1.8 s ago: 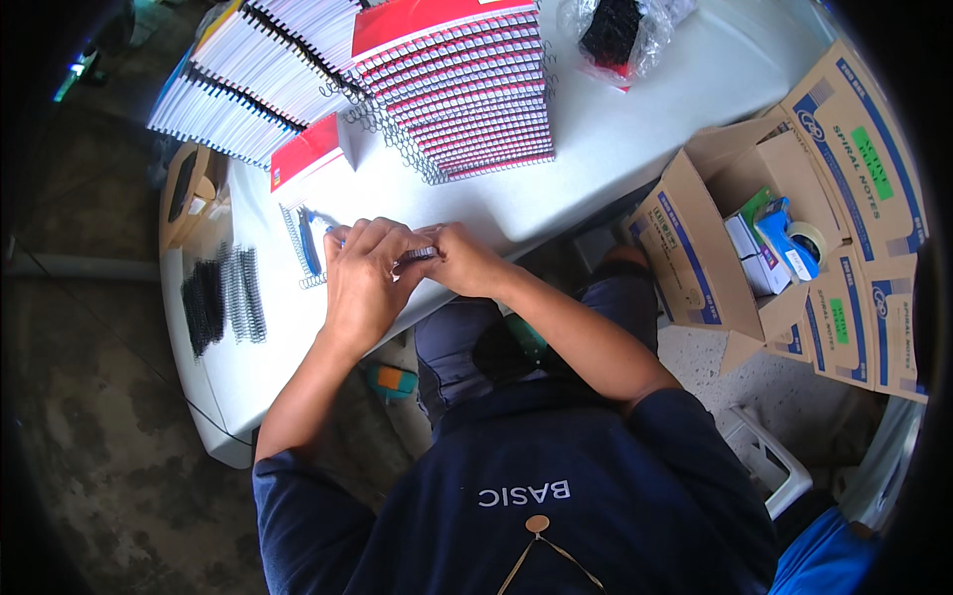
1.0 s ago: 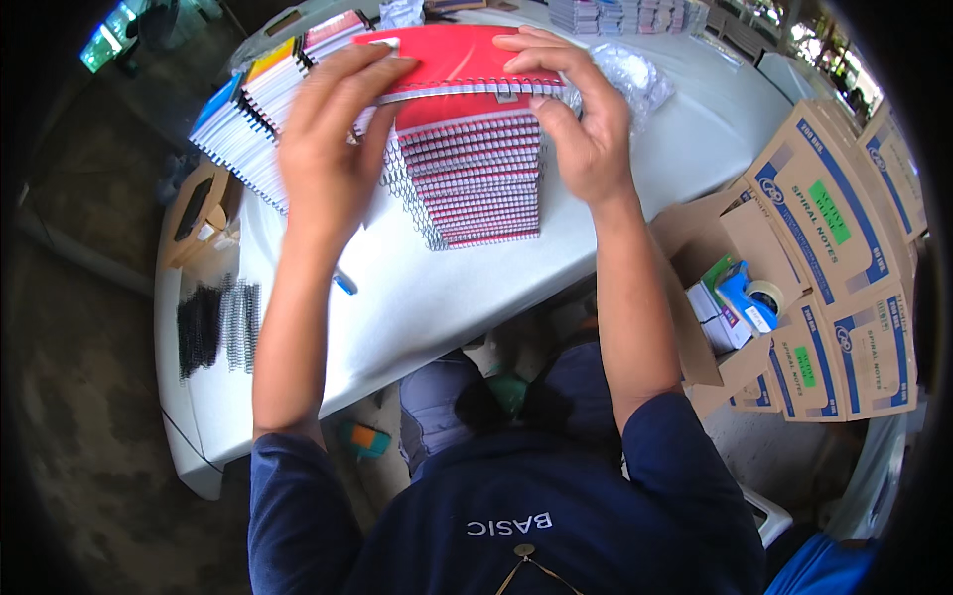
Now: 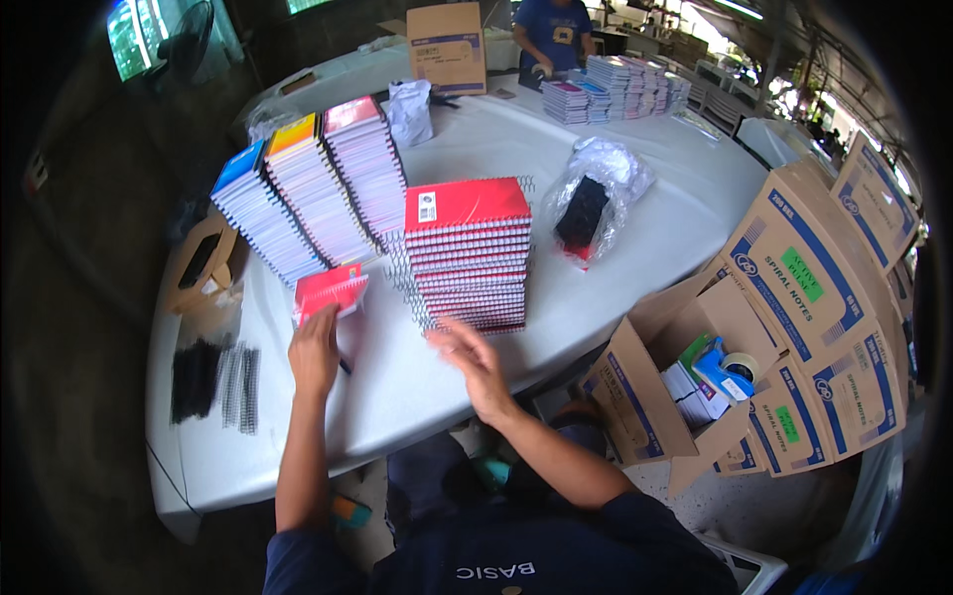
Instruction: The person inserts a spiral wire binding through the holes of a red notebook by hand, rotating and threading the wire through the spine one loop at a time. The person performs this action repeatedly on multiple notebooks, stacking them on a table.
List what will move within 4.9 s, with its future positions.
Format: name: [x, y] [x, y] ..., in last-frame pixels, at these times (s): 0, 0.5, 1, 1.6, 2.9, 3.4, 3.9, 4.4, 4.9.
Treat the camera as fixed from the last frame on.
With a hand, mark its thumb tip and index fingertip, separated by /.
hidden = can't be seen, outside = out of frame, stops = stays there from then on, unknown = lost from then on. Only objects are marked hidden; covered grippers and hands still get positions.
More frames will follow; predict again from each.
red notebook: [334, 297] [403, 381] [401, 377] [403, 372] [411, 391] [402, 430] [404, 422] [452, 446] [493, 441]
black spiral wire coil: hidden hidden [279, 343] [329, 371] hidden hidden hidden hidden hidden
left hand: [338, 330]/[339, 310] [380, 399]/[374, 374] [288, 335]/[292, 341] [340, 361]/[343, 385] [351, 380]/[301, 333] [341, 398]/[299, 370] [354, 408]/[307, 379] [440, 455]/[399, 393] [504, 470]/[514, 431]
right hand: [453, 344]/[447, 323] [416, 382]/[407, 368] [417, 378]/[405, 363] [418, 375]/[407, 361] [389, 399]/[376, 380] [382, 423]/[366, 409] [400, 428]/[380, 413] [439, 445]/[424, 422] [477, 442]/[471, 422]

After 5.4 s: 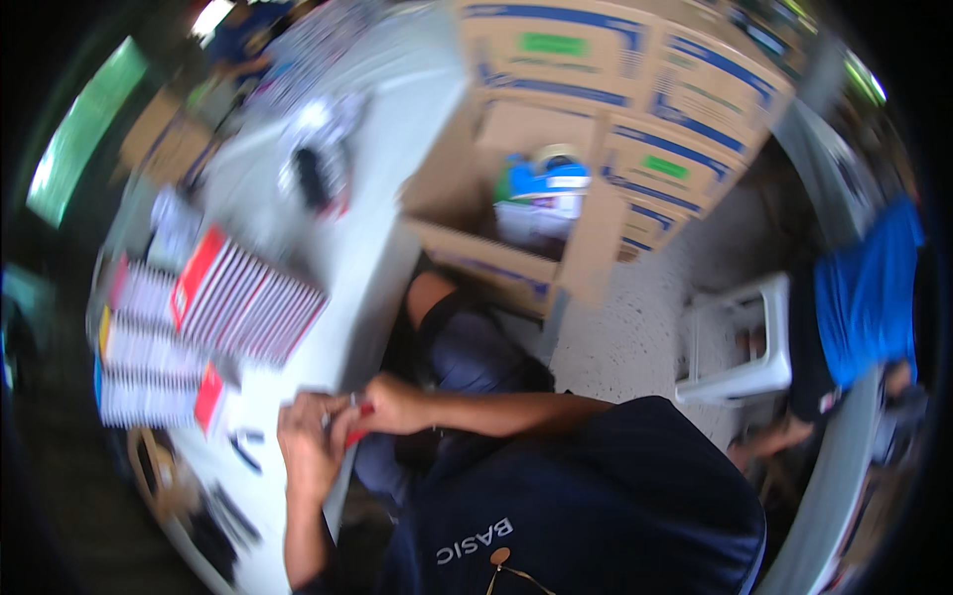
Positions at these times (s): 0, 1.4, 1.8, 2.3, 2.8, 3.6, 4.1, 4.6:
red notebook: [354, 422] [213, 305] [96, 275] [196, 275] stops
red notebook: [209, 397] [209, 397] [209, 397] [209, 397] [209, 397] [209, 397] [209, 397] [245, 423]
left hand: [351, 413]/[340, 403] [171, 408]/[149, 383] [125, 296]/[111, 279] [175, 305]/[181, 320] [176, 305]/[189, 321] [166, 341]/[192, 339] [176, 350]/[190, 343] [233, 430]/[233, 419]
right hand: [353, 426]/[351, 417] [239, 278]/[235, 250] [210, 207]/[228, 182] [213, 231]/[228, 208] [218, 232]/[230, 223] [234, 232]/[238, 215] [248, 240]/[247, 216] [301, 421]/[269, 403]

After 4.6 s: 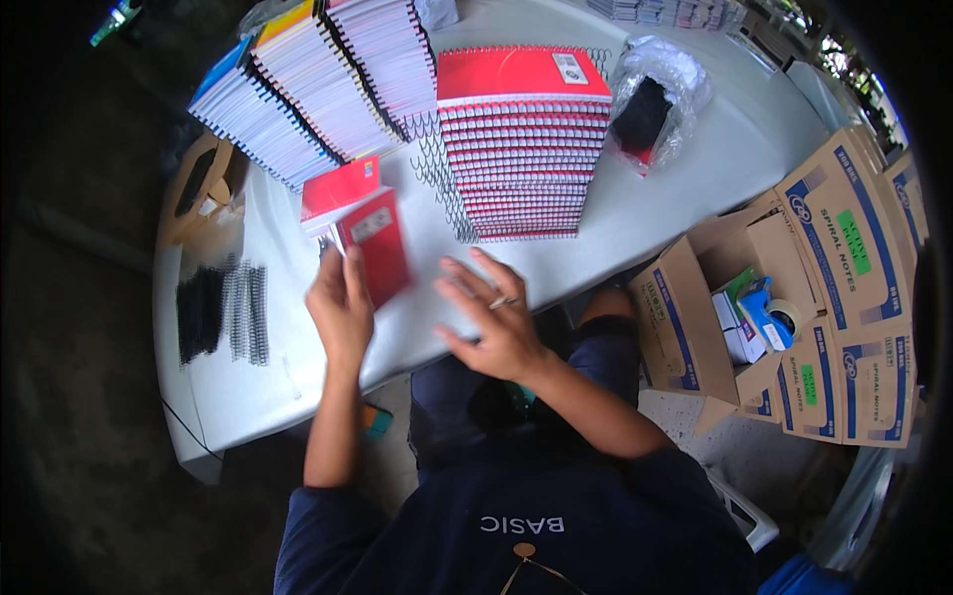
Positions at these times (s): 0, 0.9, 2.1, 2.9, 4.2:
red notebook: [372, 250] [434, 283] [443, 282] [441, 286] [432, 345]
black spiral wire coil: hidden [246, 300] [356, 294] [346, 280] [350, 325]
left hand: [359, 251]/[365, 237] [274, 286]/[256, 289] [361, 285]/[365, 310] [376, 273]/[366, 271] [437, 351]/[341, 281]
right hand: [456, 317]/[448, 277] [451, 286]/[432, 264] [457, 287]/[437, 267] [454, 289]/[436, 272] [444, 341]/[422, 327]

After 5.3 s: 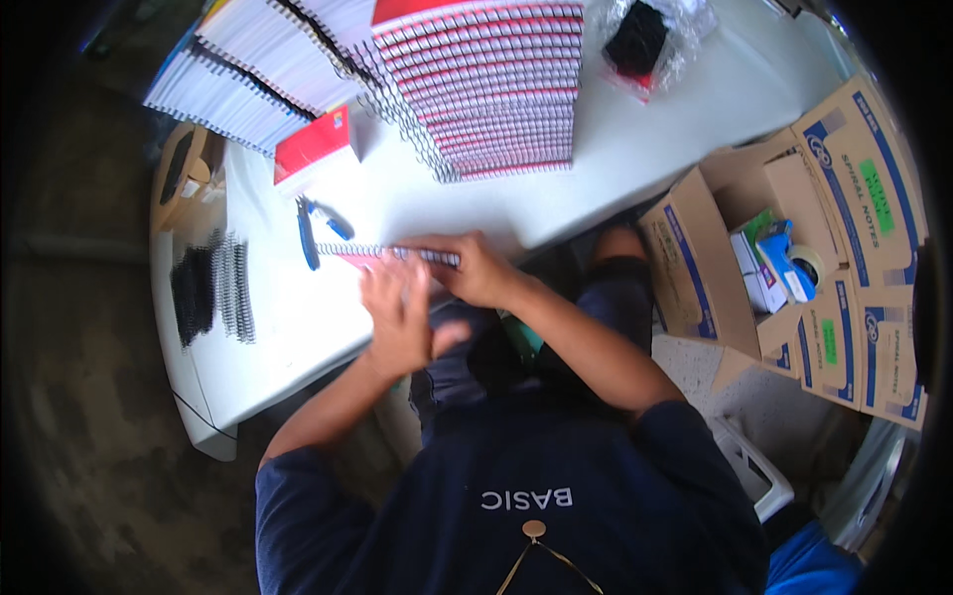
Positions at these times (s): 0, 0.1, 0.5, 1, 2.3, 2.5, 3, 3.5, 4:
red notebook: [399, 260] [416, 256] [414, 254] outside outside stops
red notebook: [311, 144] [311, 144] [311, 144] [311, 144] [381, 237] [398, 226] [409, 219] [437, 211] [446, 207]
black spiral wire coil: [380, 253] [387, 245] [391, 252] outside hidden hidden hidden hidden hidden
black spiral wire coil: hidden hidden hidden hidden hidden hidden hidden [228, 254] [341, 235]
left hand: [467, 333]/[418, 265] [452, 272]/[442, 229] [441, 264]/[435, 249] [430, 23]/outside [318, 266]/[312, 225] [384, 239]/[371, 216] [237, 271]/[222, 286] [226, 246]/[220, 250] [342, 230]/[353, 245]
right hand: [417, 269]/[400, 240] [427, 268]/[412, 245] [421, 272]/[408, 260] outside [407, 253]/[391, 228] [427, 240]/[415, 222] [431, 221]/[408, 200] [446, 222]/[431, 199] [454, 216]/[433, 192]

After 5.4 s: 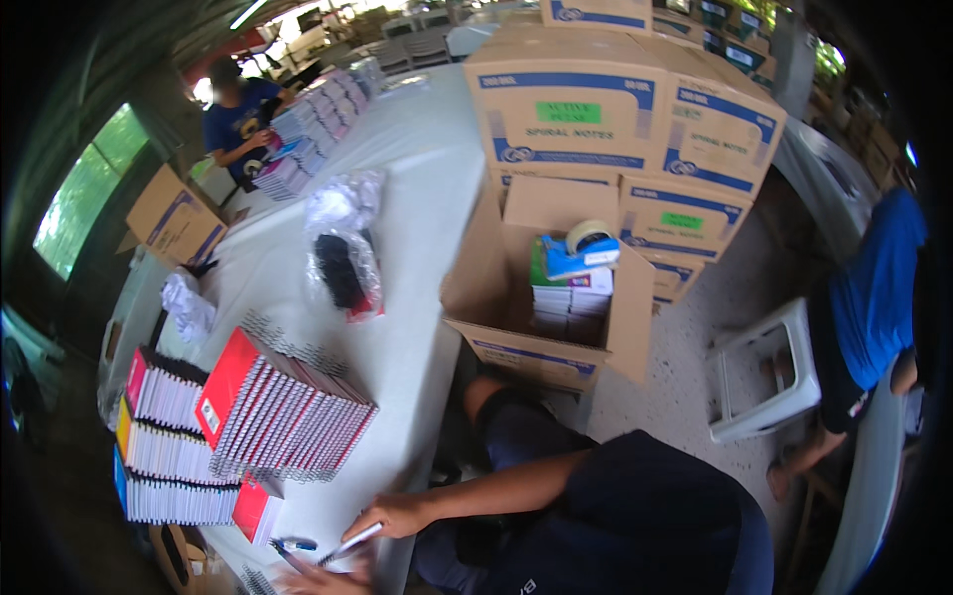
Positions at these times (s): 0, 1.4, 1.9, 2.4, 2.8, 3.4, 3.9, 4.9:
red notebook: [351, 543] [364, 534] [349, 529] [346, 523] [167, 409] [226, 376] stops
red notebook: [250, 507] [250, 507] [250, 507] [250, 507] [250, 507] [250, 507] [250, 507] [344, 495]
black spiral wire coil: [305, 565] [332, 543] [329, 544] [330, 536] [150, 358] [212, 358] stops
left hand: [355, 553]/[294, 562] [407, 536]/[342, 526] [363, 526]/[349, 514] [356, 524]/[342, 516] [176, 456]/[154, 431] [198, 415]/[213, 425] [181, 463]/[187, 460] [343, 516]/[322, 506]
right hand: [371, 540]/[343, 538] [378, 548]/[365, 543] [357, 533]/[345, 528] [358, 533]/[355, 527] [218, 371]/[215, 321] [246, 336]/[250, 328] [269, 325]/[273, 321] [352, 496]/[339, 486]

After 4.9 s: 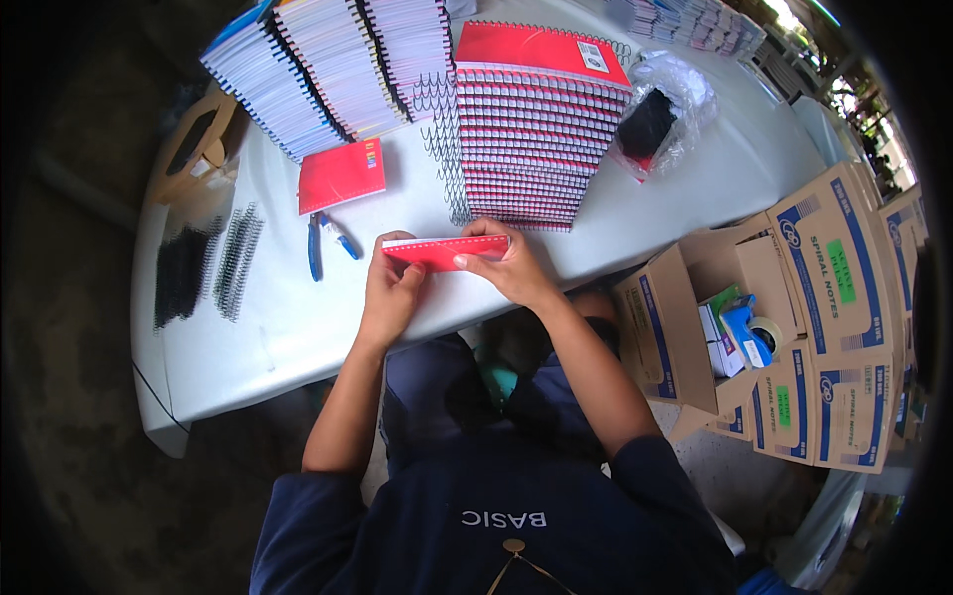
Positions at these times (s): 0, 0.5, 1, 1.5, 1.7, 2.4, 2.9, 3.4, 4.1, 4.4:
red notebook: [445, 251] [431, 256] [441, 262] [443, 264] [443, 261] [441, 259] [444, 260] [432, 298] [430, 327] [424, 329]
black spiral wire coil: hidden hidden [244, 244] [249, 247] [249, 241] [344, 284] [331, 248] [337, 276] [337, 297] [355, 296]
left hand: [420, 265]/[413, 237] [400, 268]/[393, 242] [261, 241]/[246, 245] [265, 245]/[250, 249] [250, 229]/[240, 225] [370, 231]/[370, 278] [384, 253]/[382, 235] [429, 326]/[370, 251] [425, 329]/[359, 243] [435, 338]/[368, 253]
right hand: [458, 262]/[455, 241] [455, 271]/[450, 249] [458, 268]/[440, 246] [458, 274]/[442, 249] [457, 270]/[441, 248] [458, 266]/[443, 246] [459, 268]/[442, 247] [450, 310]/[431, 287] [436, 328]/[411, 307] [427, 328]/[407, 302]

